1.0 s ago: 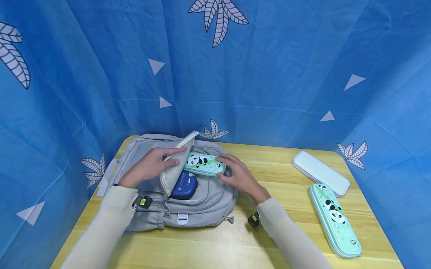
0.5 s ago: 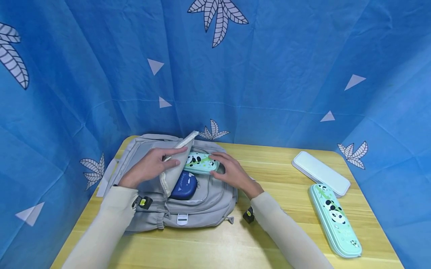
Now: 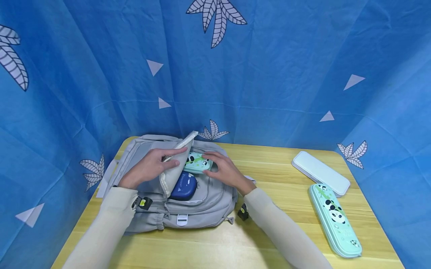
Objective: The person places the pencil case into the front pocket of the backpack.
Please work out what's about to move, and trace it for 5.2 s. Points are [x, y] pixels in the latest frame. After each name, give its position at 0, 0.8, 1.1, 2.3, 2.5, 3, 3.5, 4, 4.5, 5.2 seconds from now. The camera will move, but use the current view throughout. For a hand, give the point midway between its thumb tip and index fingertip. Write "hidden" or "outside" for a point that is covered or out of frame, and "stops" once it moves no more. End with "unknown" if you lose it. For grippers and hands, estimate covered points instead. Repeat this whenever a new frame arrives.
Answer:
right hand: [204, 163] [196, 162] [194, 162] [204, 167] [212, 168] [227, 172] [246, 176] [264, 180] [283, 188] [306, 195]

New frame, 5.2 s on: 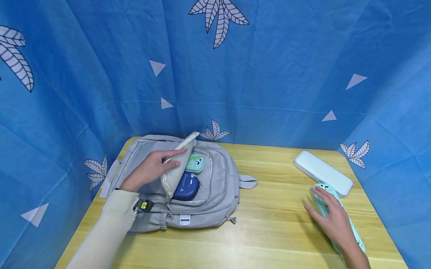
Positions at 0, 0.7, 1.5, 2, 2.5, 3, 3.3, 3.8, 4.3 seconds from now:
mint green panda pencil case: [338, 217] [338, 217] [336, 218] [326, 211] [303, 196] [280, 186] [266, 183] [246, 182] [228, 184]
right hand: [308, 195] [328, 208] [333, 216] [326, 210] [304, 199] [285, 191] [271, 188] [253, 188] [236, 190]

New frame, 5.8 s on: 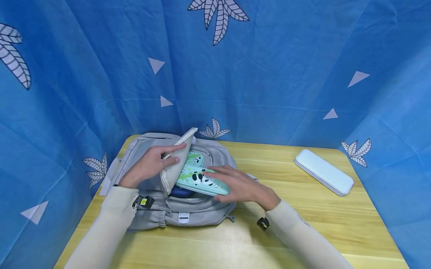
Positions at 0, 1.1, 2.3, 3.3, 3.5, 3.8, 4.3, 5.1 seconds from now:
mint green panda pencil case: [201, 182] [193, 181] [201, 182] [199, 179] [197, 179] [192, 179] [189, 179] [188, 179]
right hand: [211, 184] [199, 183] [221, 186] [217, 180] [214, 180] [206, 180] [198, 178] [195, 178]

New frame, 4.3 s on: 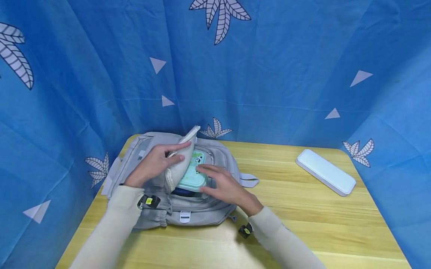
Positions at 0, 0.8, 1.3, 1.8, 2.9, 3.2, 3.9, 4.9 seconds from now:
right hand: [199, 178] [196, 178] [201, 178] [200, 178] [209, 178] [222, 177] [246, 174] [284, 170]

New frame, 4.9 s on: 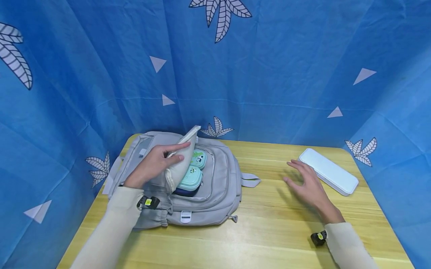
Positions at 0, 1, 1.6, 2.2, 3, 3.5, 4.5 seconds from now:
pale blue-white pencil case: [329, 171] [329, 171] [325, 170] [326, 170] [326, 171] [320, 169] [289, 164]
right hand: [285, 170] [315, 169] [326, 170] [332, 173] [332, 175] [325, 173] [297, 169]

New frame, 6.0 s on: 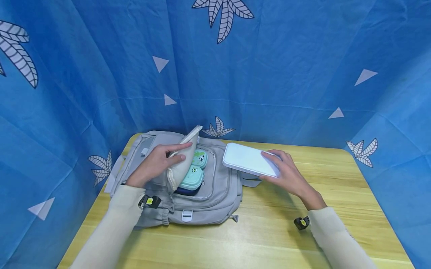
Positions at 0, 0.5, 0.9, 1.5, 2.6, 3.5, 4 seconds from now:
pale blue-white pencil case: [252, 161] [243, 159] [234, 158] [222, 158] [209, 157] [204, 156] [208, 157]
right hand: [263, 164] [253, 163] [245, 161] [232, 161] [217, 159] [209, 159] [216, 161]

